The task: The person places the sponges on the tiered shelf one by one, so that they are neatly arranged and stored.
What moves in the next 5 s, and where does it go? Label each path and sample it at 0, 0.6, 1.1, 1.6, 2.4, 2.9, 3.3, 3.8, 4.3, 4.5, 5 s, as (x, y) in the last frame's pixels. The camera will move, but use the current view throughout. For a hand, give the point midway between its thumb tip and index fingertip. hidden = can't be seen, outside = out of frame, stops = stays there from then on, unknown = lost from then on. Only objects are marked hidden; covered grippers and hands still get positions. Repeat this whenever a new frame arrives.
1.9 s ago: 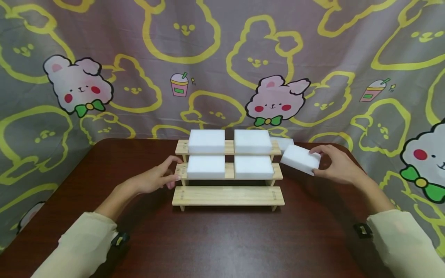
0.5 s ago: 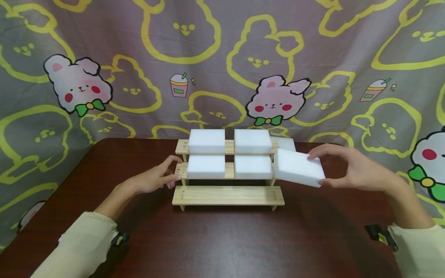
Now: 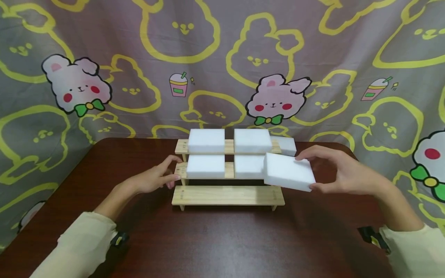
white rectangular sponge: (289, 171) (274, 177) (261, 185) (251, 193) (231, 204) (220, 205) (212, 203) (208, 201) (208, 200) stops
right hand: (304, 175) (289, 182) (276, 188) (265, 196) (244, 208) (234, 209) (226, 207) (222, 206) stops

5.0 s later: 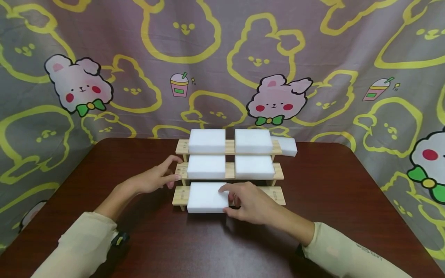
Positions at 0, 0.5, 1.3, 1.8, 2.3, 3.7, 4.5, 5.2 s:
right hand: (222, 202) (221, 201) (220, 198) (219, 197) (219, 197) (223, 197) (243, 187) (274, 159)

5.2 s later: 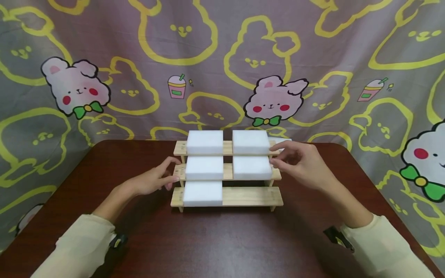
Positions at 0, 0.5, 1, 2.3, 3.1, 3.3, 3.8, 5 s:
white rectangular sponge: (279, 143) (279, 143) (279, 143) (281, 146) (288, 162) (288, 162) (289, 162) (299, 151)
right hand: (271, 159) (283, 149) (288, 147) (286, 149) (297, 159) (298, 164) (300, 166) (313, 156)

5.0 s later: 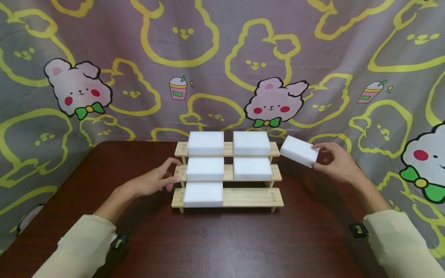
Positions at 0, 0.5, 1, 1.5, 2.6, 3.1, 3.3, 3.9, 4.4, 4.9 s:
white rectangular sponge: (300, 151) (304, 149) (306, 148) (302, 151) (287, 168) (277, 173) (273, 177) (261, 193) (258, 199) (258, 200)
right hand: (313, 158) (319, 155) (322, 154) (318, 156) (304, 172) (294, 176) (291, 179) (280, 194) (276, 202) (275, 204)

